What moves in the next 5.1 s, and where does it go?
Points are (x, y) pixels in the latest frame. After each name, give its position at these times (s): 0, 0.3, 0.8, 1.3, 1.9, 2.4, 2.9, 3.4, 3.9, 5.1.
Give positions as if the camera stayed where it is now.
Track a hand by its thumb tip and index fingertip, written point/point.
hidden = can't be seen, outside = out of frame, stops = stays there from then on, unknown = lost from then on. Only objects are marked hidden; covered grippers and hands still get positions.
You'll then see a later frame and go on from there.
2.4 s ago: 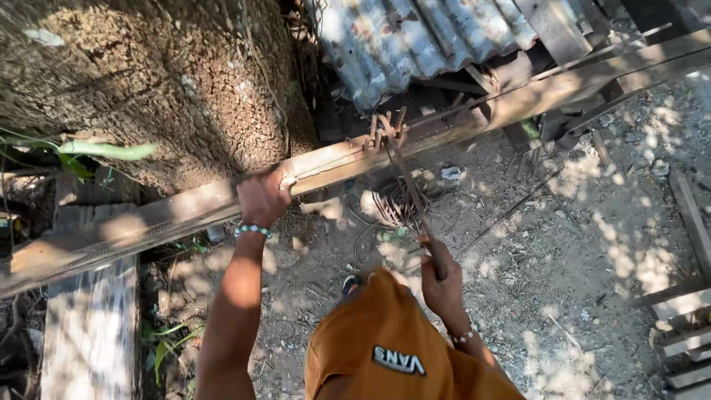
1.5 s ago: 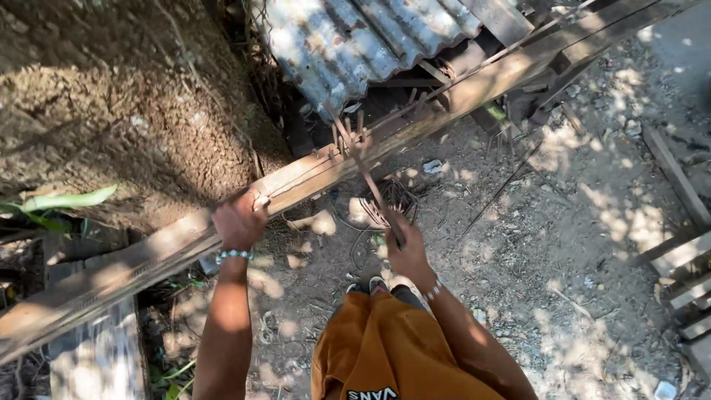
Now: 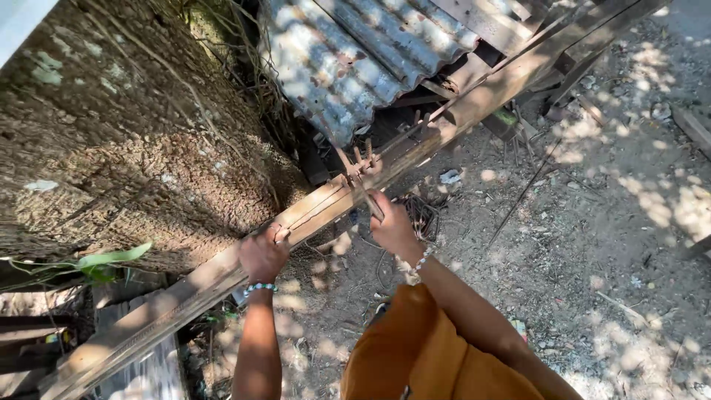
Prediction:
rusty hacksaw: (351, 172) (363, 182) (380, 199) (360, 171) (357, 159) (385, 207) (347, 155) (387, 214) (353, 165) (383, 206)
right hand: (374, 217)/(365, 193) (387, 228)/(379, 205) (404, 250)/(396, 236) (385, 218)/(376, 207) (379, 198)/(372, 191) (411, 252)/(400, 238) (370, 199)/(360, 190) (417, 267)/(409, 254) (377, 202)/(369, 189) (413, 251)/(402, 237)

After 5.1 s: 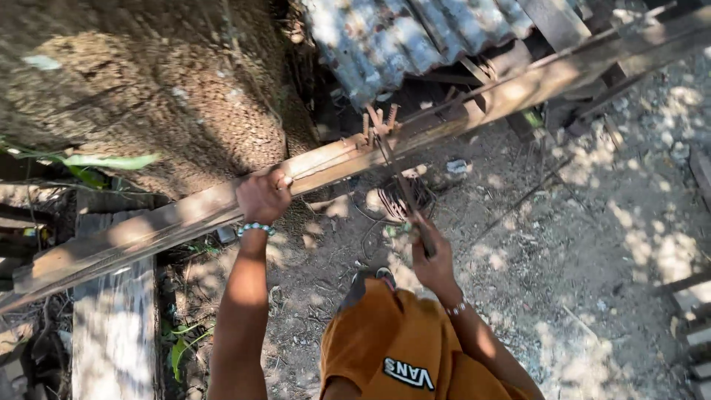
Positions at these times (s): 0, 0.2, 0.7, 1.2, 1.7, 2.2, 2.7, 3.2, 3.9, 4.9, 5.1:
rusty hacksaw: (400, 181) (409, 192) (379, 122) (405, 193) (386, 144) (388, 151) (401, 193) (372, 122) (384, 150) (380, 125) (381, 137)
right hand: (418, 233)/(410, 217) (426, 244)/(416, 227) (393, 180)/(387, 164) (421, 251)/(415, 234) (399, 198)/(393, 181) (405, 204)/(397, 190) (412, 247)/(409, 228) (382, 175)/(382, 159) (399, 213)/(392, 196) (392, 179)/(391, 163) (391, 191)/(389, 178)

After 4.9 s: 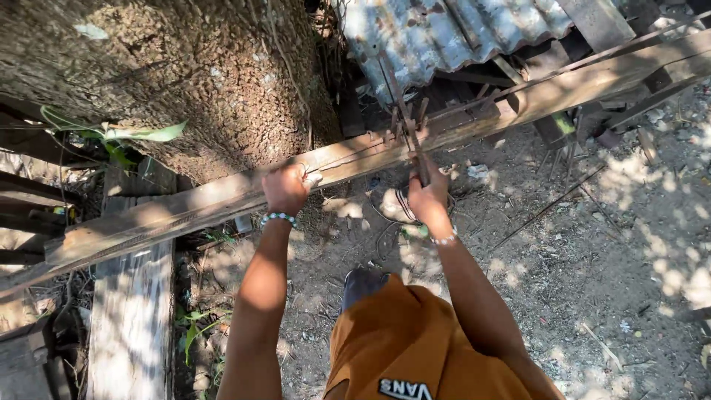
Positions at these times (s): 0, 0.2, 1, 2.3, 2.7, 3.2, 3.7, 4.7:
rusty hacksaw: (404, 119) (405, 131) (435, 197) (424, 182) (409, 135) (428, 196) (401, 121) (414, 142)
right hand: (413, 175)/(413, 158) (412, 187)/(410, 174) (453, 266)/(450, 245) (434, 241)/(433, 220) (418, 200)/(414, 196) (442, 254)/(436, 241) (411, 177)/(404, 164) (422, 202)/(414, 195)

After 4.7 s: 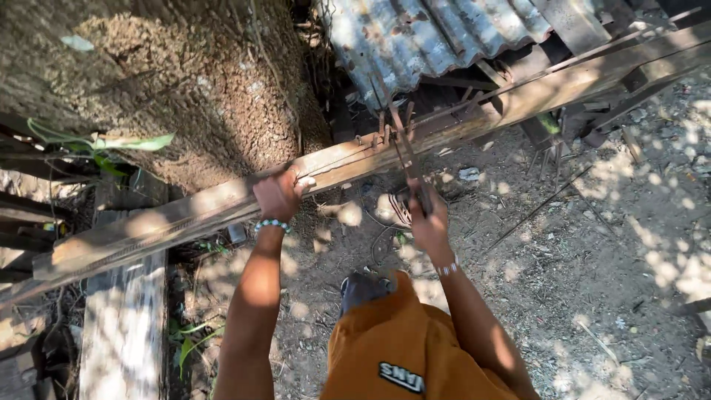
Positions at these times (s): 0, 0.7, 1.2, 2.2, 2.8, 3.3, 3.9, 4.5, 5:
rusty hacksaw: (403, 142) (391, 120) (410, 171) (393, 133) (416, 185) (384, 106) (400, 147) (411, 168) (387, 105)
right hand: (414, 202)/(406, 195) (405, 178)/(406, 159) (418, 230)/(419, 213) (405, 190)/(401, 173) (444, 245)/(423, 236) (408, 141)/(389, 163) (424, 208)/(419, 199) (432, 212)/(413, 220) (417, 148)/(393, 168)

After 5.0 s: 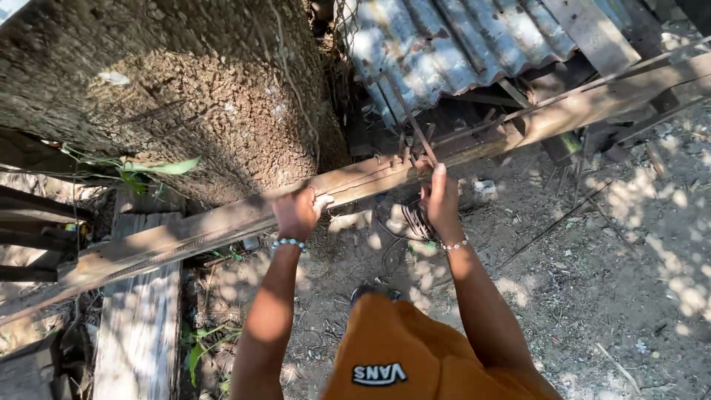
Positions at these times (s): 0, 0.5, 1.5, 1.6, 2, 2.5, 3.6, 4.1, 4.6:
rusty hacksaw: (412, 128) (445, 218) (436, 212) (437, 204) (412, 127) (439, 211) (433, 185) (422, 152) (425, 159)
right hand: (442, 172)/(416, 191) (483, 282)/(453, 265) (467, 283)/(443, 262) (463, 269)/(444, 253) (437, 161)/(412, 172) (475, 280)/(453, 257) (453, 252)/(442, 235) (451, 206)/(431, 212) (447, 215)/(430, 218)

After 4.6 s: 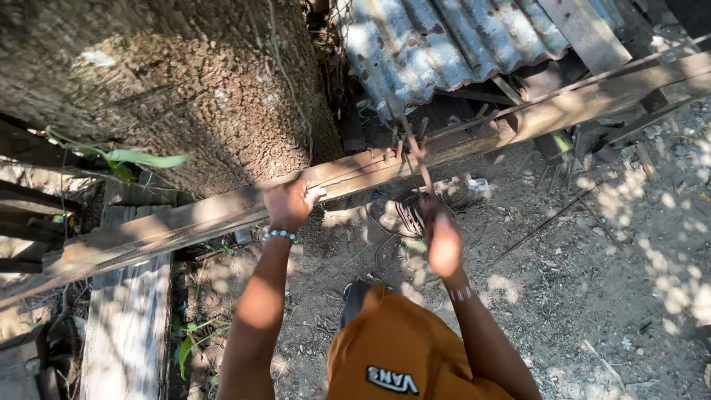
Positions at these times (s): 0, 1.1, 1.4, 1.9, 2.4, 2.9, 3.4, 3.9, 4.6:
rusty hacksaw: (414, 153) (400, 118) (413, 153) (406, 144) (411, 162) (400, 129) (415, 185) (407, 146) (403, 143)
left hand: (316, 195)/(304, 194) (308, 193)/(301, 196) (311, 192)/(302, 194) (311, 193)/(300, 198) (307, 193)/(303, 187) (309, 192)/(301, 190) (311, 190)/(302, 192) (303, 192)/(302, 193) (298, 193)/(300, 191)
right hand: (436, 210)/(419, 212) (422, 163)/(400, 169) (437, 217)/(421, 205) (423, 203)/(418, 210) (441, 235)/(429, 216) (421, 191)/(410, 197) (434, 257)/(426, 236) (440, 219)/(420, 202) (436, 202)/(413, 191)

